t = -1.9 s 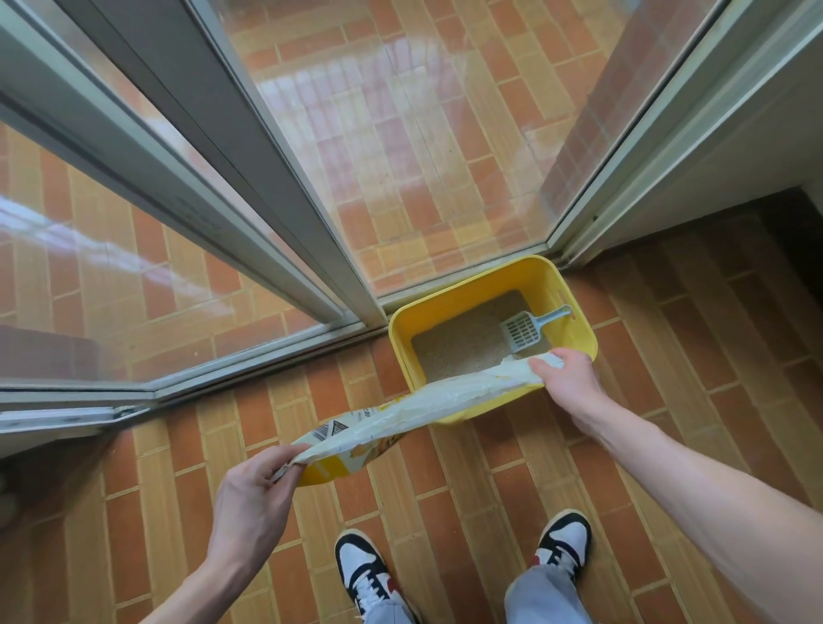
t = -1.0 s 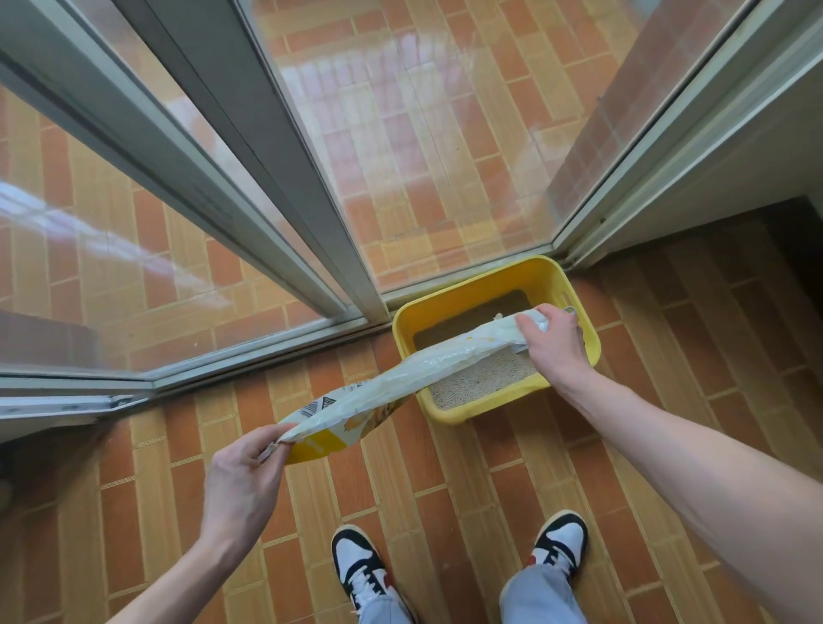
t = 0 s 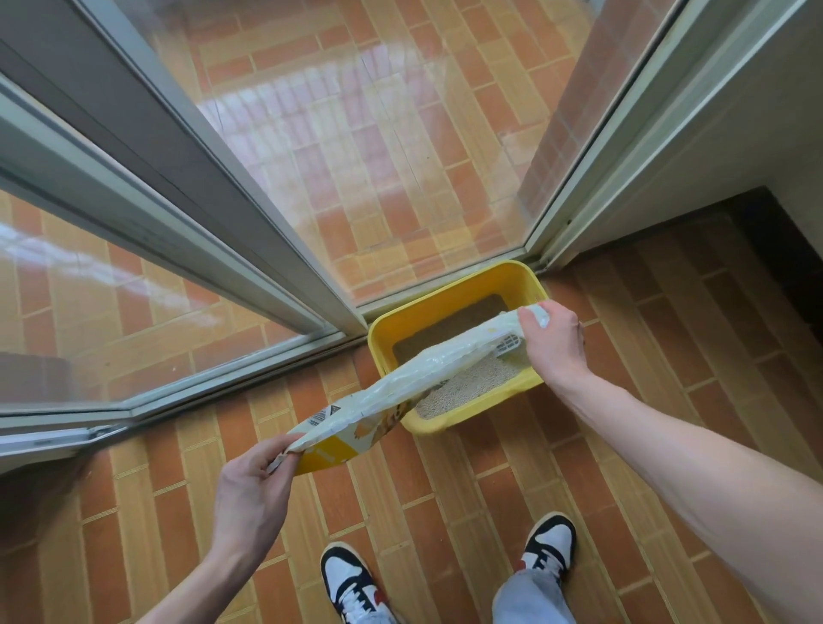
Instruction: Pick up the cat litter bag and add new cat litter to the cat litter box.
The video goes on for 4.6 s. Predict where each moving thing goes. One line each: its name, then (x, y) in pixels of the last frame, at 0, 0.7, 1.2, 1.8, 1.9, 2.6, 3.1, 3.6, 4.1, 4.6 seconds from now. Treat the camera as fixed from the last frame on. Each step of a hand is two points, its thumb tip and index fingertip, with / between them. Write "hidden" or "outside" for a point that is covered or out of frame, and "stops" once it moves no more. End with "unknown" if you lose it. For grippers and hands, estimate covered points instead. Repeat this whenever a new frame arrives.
white and yellow cat litter bag: (405, 389) (398, 410) (393, 421) (392, 392) (403, 395) (408, 446) (410, 472) (409, 505) (381, 601) (449, 568)
left hand: (296, 450)/(308, 435) (285, 473)/(297, 458) (274, 498)/(291, 484) (279, 458)/(291, 447) (288, 453)/(299, 442) (293, 526)/(296, 507) (315, 540)/(321, 540) (343, 529)/(348, 508) (390, 474)/(414, 453) (430, 554)/(416, 557)
right hand: (525, 305)/(537, 303) (512, 329)/(525, 323) (509, 338)/(523, 328) (510, 317)/(512, 333) (523, 320)/(525, 338) (505, 367)/(506, 384) (464, 447)/(465, 469) (435, 515)/(433, 544) outside (512, 620)/outside

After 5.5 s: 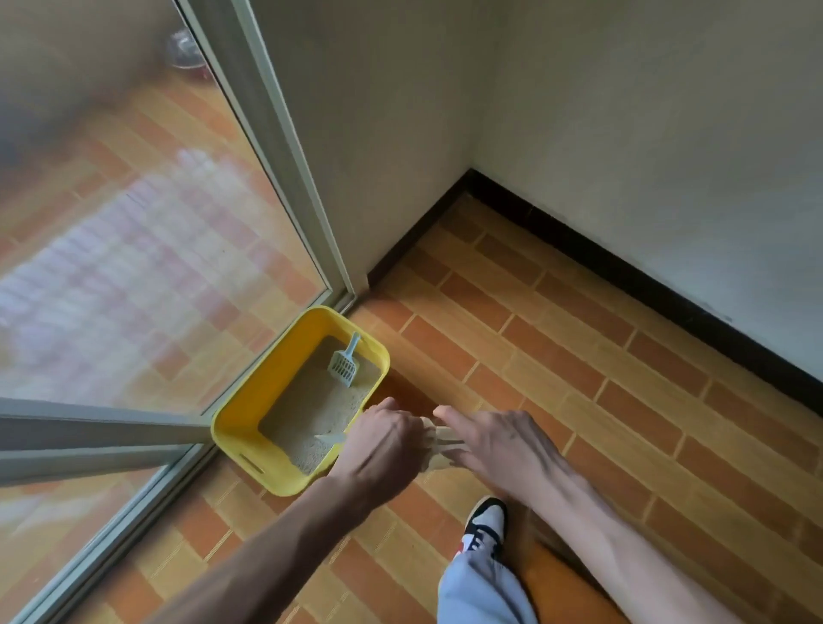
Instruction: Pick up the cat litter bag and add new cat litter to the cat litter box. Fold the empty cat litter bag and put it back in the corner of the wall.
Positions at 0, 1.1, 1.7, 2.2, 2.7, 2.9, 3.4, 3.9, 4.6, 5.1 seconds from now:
white and yellow cat litter bag: (437, 446) (647, 332) (650, 267) (639, 236) (634, 228) (634, 227) (633, 216) (681, 181) stops
left hand: (430, 435)/(424, 443) (603, 294)/(585, 303) (616, 239)/(611, 242) (618, 202)/(610, 206) (627, 189)/(614, 195) (620, 182)/(611, 190) (613, 175)/(617, 172) (618, 143)/(602, 132) (550, 41)/(511, 27) outside
right hand: (452, 456)/(448, 424) (690, 338)/(702, 358) (698, 280)/(692, 278) (681, 233)/(681, 240) (682, 218)/(689, 226) (686, 211)/(688, 219) (680, 207)/(685, 196) (653, 150)/(670, 137) (596, 36)/(610, 6) outside

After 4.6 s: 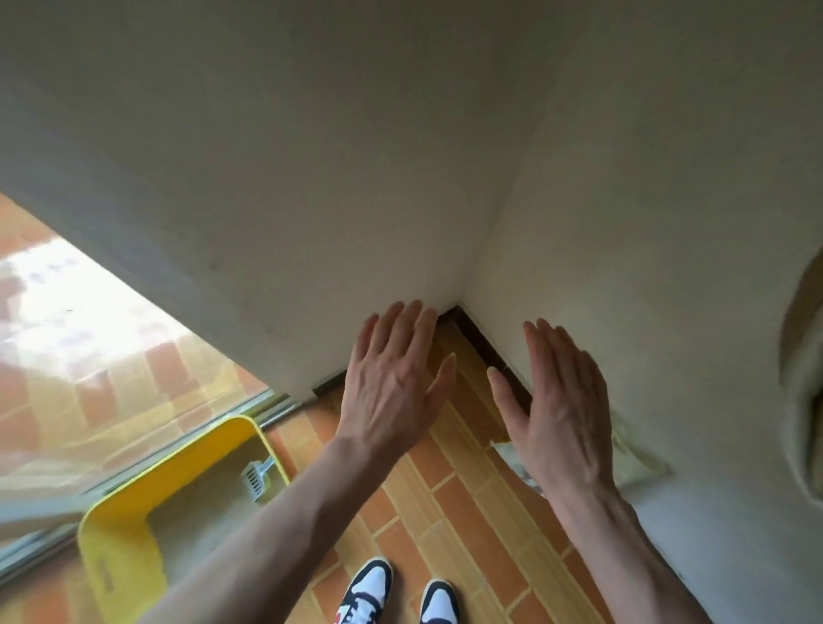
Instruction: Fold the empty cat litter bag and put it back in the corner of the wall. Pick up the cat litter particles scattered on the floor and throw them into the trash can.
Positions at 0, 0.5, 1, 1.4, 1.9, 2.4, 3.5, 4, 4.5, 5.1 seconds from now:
left hand: (447, 354)/(423, 312) (233, 515)/(130, 390) unknown
right hand: (496, 370)/(533, 326) (398, 477)/(457, 301) unknown

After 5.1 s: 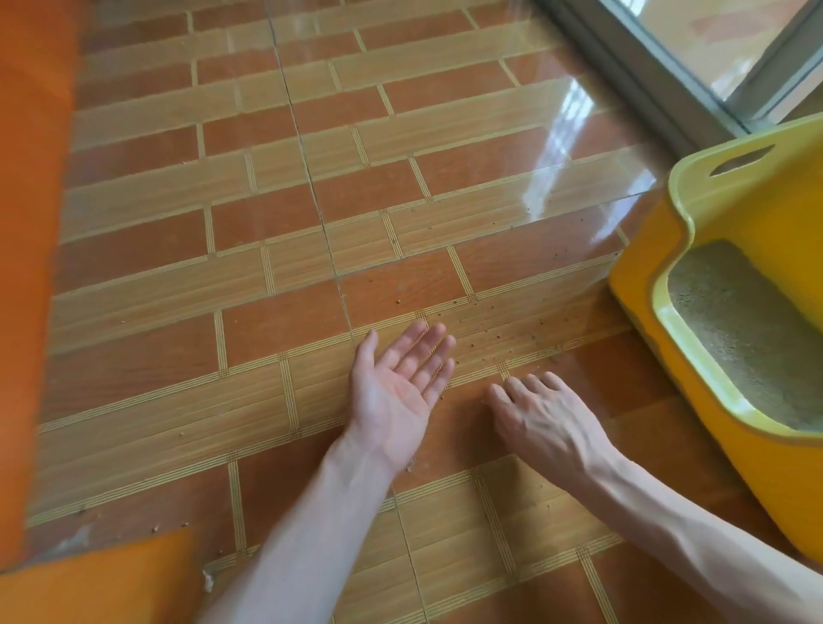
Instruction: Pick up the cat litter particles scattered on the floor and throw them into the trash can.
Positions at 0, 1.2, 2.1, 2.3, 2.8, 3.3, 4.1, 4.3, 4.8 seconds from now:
small bunch of cat litter particles: hidden hidden (393, 394) (402, 395) (389, 388) (340, 390) (363, 387) stops
left hand: (382, 330)/(429, 327) (413, 324)/(466, 324) (376, 334)/(420, 324) (387, 338)/(432, 330) (382, 335)/(430, 324) (325, 339)/(373, 323) (352, 340)/(399, 325) (354, 339)/(398, 323) (347, 342)/(391, 329)
right hand: (508, 406)/(509, 406) (476, 350)/(484, 354) (476, 323)/(486, 338) (437, 340)/(452, 351) (412, 341)/(426, 354) (386, 291)/(399, 288) (373, 373)/(392, 381) (392, 334)/(412, 349) (465, 284)/(467, 291)

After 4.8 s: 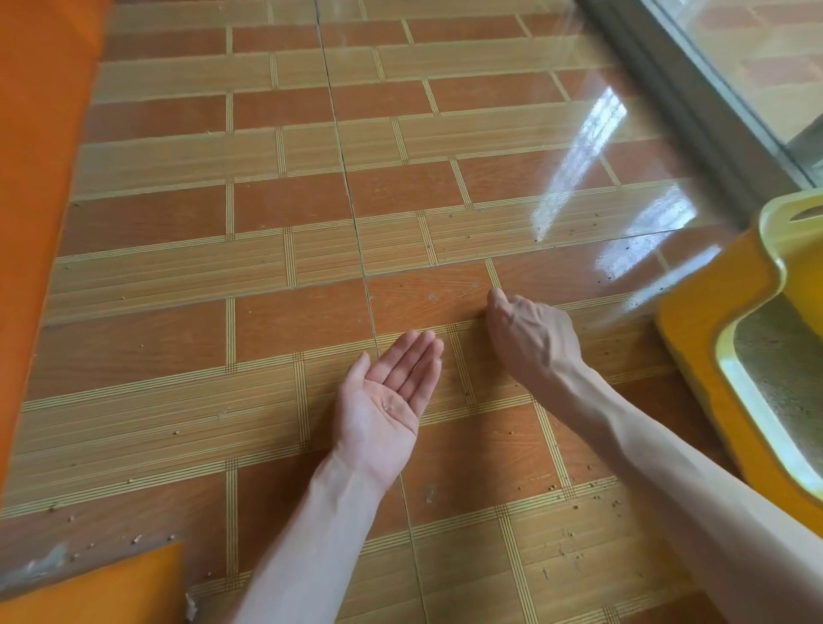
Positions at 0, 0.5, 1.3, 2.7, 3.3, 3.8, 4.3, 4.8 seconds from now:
small bunch of cat litter particles: (388, 405) (390, 407) (395, 405) (434, 406) (446, 403) (441, 407) (462, 436) (485, 469)
left hand: (374, 351)/(424, 342) (377, 353)/(426, 341) (388, 352)/(438, 342) (430, 358)/(475, 347) (444, 357)/(490, 348) (438, 358)/(486, 350) (456, 367)/(505, 362) (488, 412)/(542, 413)
right hand: (504, 302)/(504, 310) (441, 349)/(456, 366) (479, 320)/(487, 318) (546, 319)/(544, 329) (515, 361)/(523, 380) (554, 356)/(544, 358) (460, 405)/(478, 419) (611, 468)/(631, 493)

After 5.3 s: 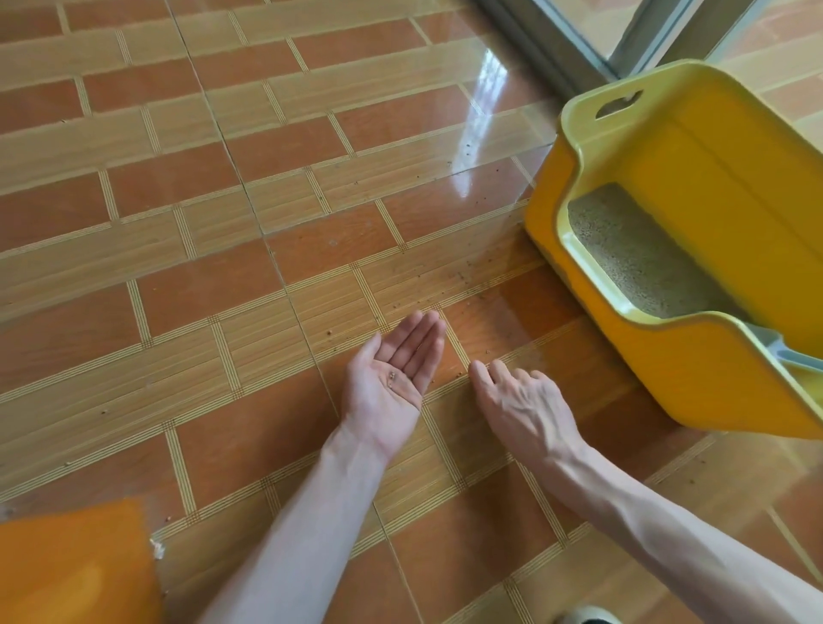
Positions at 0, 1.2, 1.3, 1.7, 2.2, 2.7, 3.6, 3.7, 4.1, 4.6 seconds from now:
small bunch of cat litter particles: (392, 380) (381, 379) (380, 380) (377, 380) (383, 373) (386, 368) (380, 369) (379, 369) (373, 368) (373, 368)
left hand: (388, 333)/(431, 321) (373, 336)/(416, 322) (373, 336)/(417, 324) (370, 336)/(413, 324) (378, 331)/(418, 319) (388, 320)/(431, 314) (381, 322)/(423, 311) (379, 323)/(423, 311) (371, 322)/(416, 311) (369, 322)/(414, 310)
right hand: (503, 386)/(495, 384) (483, 371)/(478, 375) (481, 373)/(476, 374) (442, 347)/(460, 361) (406, 346)/(422, 354) (459, 258)/(471, 260) (478, 286)/(492, 295) (470, 293)/(481, 297) (478, 302)/(474, 290) (475, 276)/(481, 286)

